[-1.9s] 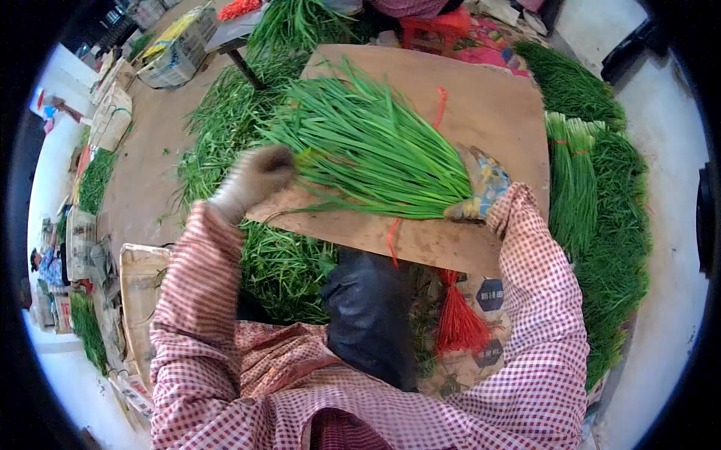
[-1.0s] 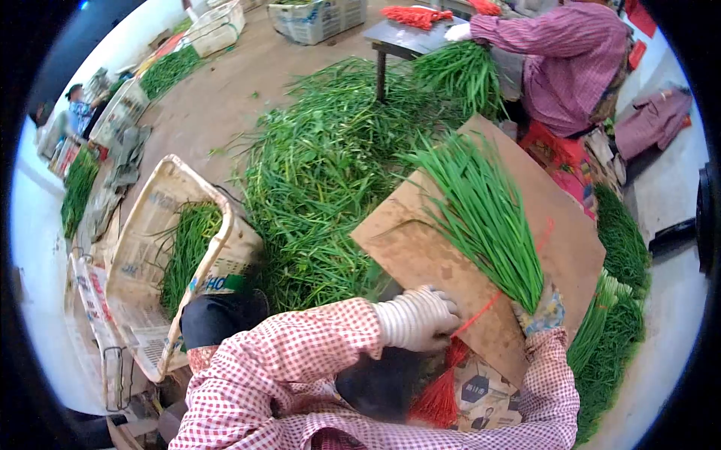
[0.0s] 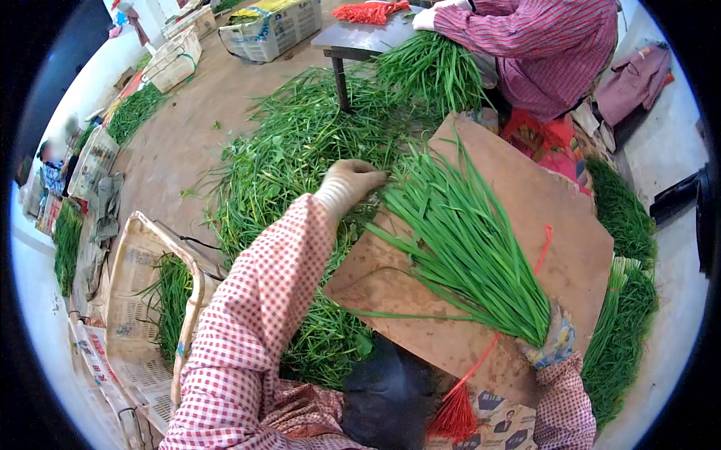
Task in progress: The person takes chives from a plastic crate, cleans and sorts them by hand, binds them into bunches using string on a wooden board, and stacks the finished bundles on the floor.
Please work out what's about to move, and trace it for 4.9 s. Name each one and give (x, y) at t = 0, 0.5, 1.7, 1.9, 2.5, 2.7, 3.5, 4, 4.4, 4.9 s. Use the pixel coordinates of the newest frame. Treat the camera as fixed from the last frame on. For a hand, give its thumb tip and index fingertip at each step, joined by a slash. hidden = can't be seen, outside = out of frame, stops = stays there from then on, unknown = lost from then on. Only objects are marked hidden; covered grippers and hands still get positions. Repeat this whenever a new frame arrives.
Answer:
cream plastic crate with blue and green markings: (155, 298) (155, 298) (141, 361) (142, 373) (152, 379) (154, 379) (158, 357) (170, 337) stops
bunch of green chives: hidden hidden (193, 353) (193, 353) (194, 361) (199, 361) (182, 365) (159, 351) (160, 360) (155, 353)
left hand: (385, 176)/(377, 177) (241, 232)/(239, 225) (167, 422)/(165, 422) (167, 422)/(164, 420) (170, 424)/(168, 424) (171, 425)/(165, 423) (167, 425)/(157, 424) (135, 363)/(141, 349) (136, 359)/(141, 346) (135, 351)/(143, 343)
right hand: (516, 345)/(554, 297) (516, 340)/(552, 297) (177, 358)/(155, 340) (188, 374)/(168, 362) (203, 374)/(185, 369) (208, 374)/(191, 367) (180, 366)/(167, 356) (163, 359)/(154, 342) (158, 358)/(133, 334) (150, 370)/(128, 345)

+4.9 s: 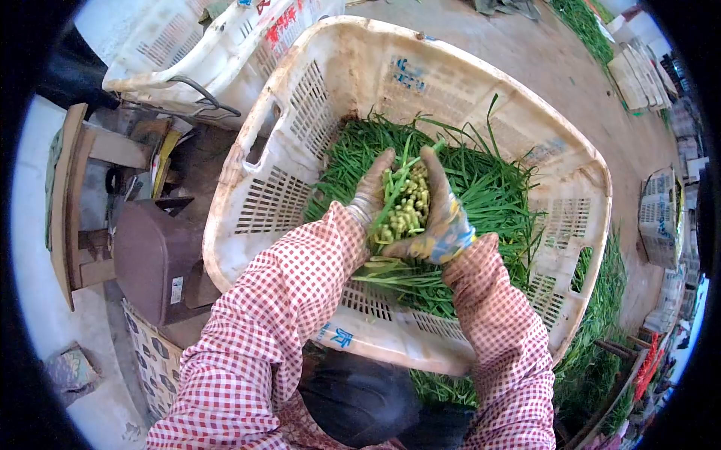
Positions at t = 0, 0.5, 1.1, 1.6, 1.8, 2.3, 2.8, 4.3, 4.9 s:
bunch of green chives: (403, 211) (442, 204) (438, 204) (435, 201) (438, 204) (432, 213) (476, 212) outside hidden
left hand: (386, 141)/(411, 165) (410, 192)/(429, 147) (421, 215)/(426, 165) (425, 199)/(416, 159) (439, 206)/(429, 160) (399, 173)/(400, 157) (361, 173)/(364, 168) outside unknown
right hand: (387, 251)/(420, 154) (444, 197)/(473, 144) (427, 204)/(454, 142) (442, 200)/(456, 172) (434, 212)/(475, 139) (468, 183)/(482, 151) (561, 174)/(578, 145) outside unknown

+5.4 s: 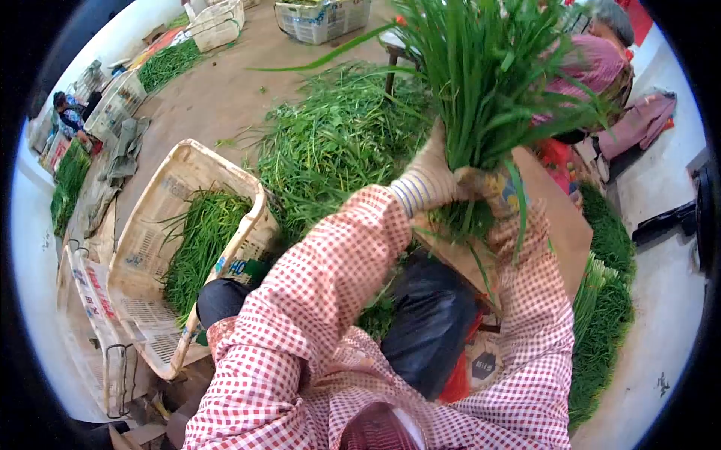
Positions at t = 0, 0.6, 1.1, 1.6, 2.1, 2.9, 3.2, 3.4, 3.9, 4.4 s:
bunch of green chives: (479, 118) (346, 116) (261, 299) (250, 301) (290, 348) (292, 345) (285, 342) (282, 339) (258, 333) (261, 336)
left hand: (472, 149)/(486, 129) (303, 242)/(283, 204) (252, 273)/(285, 254) (243, 364)/(261, 313) (277, 409)/(292, 368) (276, 391)/(287, 358) (264, 384)/(275, 355) (262, 381)/(274, 354) (248, 379)/(264, 353) (252, 380)/(268, 355)
right hand: (457, 158)/(468, 116) (351, 152)/(352, 130) (280, 320)/(256, 311) (357, 283)/(321, 269) (371, 234)/(367, 211) (327, 223)/(328, 226) (324, 282)/(318, 283) (307, 268)/(304, 270) (392, 229)/(387, 223) (291, 330)/(297, 300)

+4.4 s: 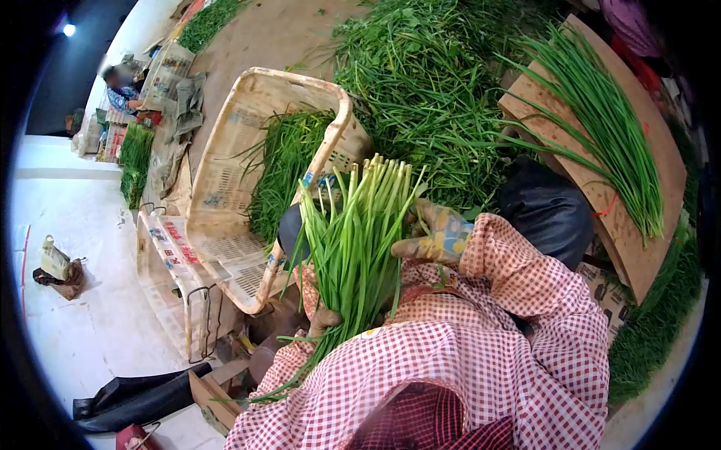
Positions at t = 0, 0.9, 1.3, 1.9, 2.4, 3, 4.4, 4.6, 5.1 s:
bunch of green chives: (355, 256) (363, 251) (349, 259) (370, 262) (340, 260) (401, 263) (413, 259) (413, 261) (408, 257)
left hand: (343, 310)/(362, 278) (342, 309)/(365, 285) (339, 321)/(358, 292) (352, 320)/(366, 289) (342, 319)/(336, 280) (351, 328)/(357, 268) (389, 306)/(382, 258) (388, 308)/(384, 258) (385, 299)/(382, 249)
right hand: (390, 248)/(397, 210) (434, 153)/(437, 144) (456, 184)/(457, 154) (389, 217)/(389, 212) (429, 193)/(431, 180) (452, 148)/(412, 155) (416, 176)/(418, 150) (406, 215)/(408, 201) (414, 155)/(409, 163)

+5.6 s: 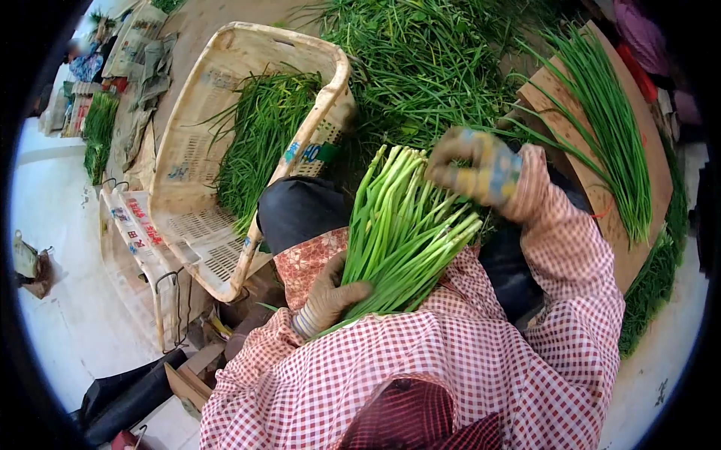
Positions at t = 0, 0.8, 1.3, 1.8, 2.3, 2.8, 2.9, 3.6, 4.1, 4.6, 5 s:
bunch of green chives: (397, 242) (389, 251) (384, 252) (392, 251) (378, 253) (375, 259) (374, 261) (369, 272) (373, 270) (391, 253) (386, 250)
left hand: (367, 284)/(362, 251) (343, 255)/(364, 251) (345, 247)/(374, 241) (355, 266)/(366, 252) (340, 253)/(359, 255) (324, 242)/(365, 252) (323, 242)/(366, 250) (327, 244)/(371, 249) (337, 249)/(378, 249) (370, 312)/(355, 244) (365, 314)/(348, 255)
right hand: (438, 179)/(433, 165) (410, 225)/(416, 210) (413, 304)/(406, 293) (445, 207)/(443, 193) (395, 242)/(398, 217) (405, 297)/(400, 287) (407, 307)/(401, 296) (399, 301)/(396, 290) (432, 233)/(428, 231) (461, 133)/(464, 100) (415, 175)/(413, 163)

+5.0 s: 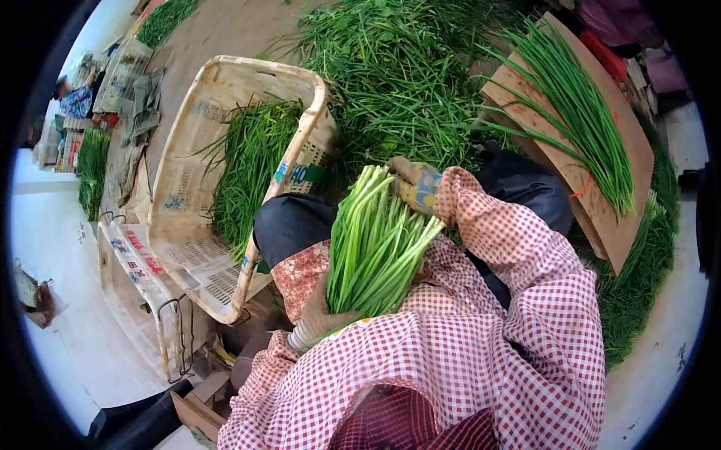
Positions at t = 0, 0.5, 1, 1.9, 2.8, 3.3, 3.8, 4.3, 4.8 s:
bunch of green chives: (374, 253) (361, 248) (374, 262) (405, 245) (441, 151) (356, 106) (310, 197) (340, 95) (375, 93)
left hand: (361, 315)/(340, 262) (350, 319)/(322, 268) (358, 305)/(323, 219) (434, 258)/(402, 181) (226, 257)/(183, 220) (416, 196)/(501, 177) (330, 229)/(385, 190) (403, 172)/(426, 133) (416, 144)/(437, 119)
right hand: (393, 181)/(391, 171) (430, 193)/(421, 185) (426, 148)/(394, 150) (427, 161)/(405, 176) (565, 28)/(563, 20) (452, 21)/outside (379, 367)/(340, 357) (401, 220)/(417, 134) (479, 187)/(489, 117)

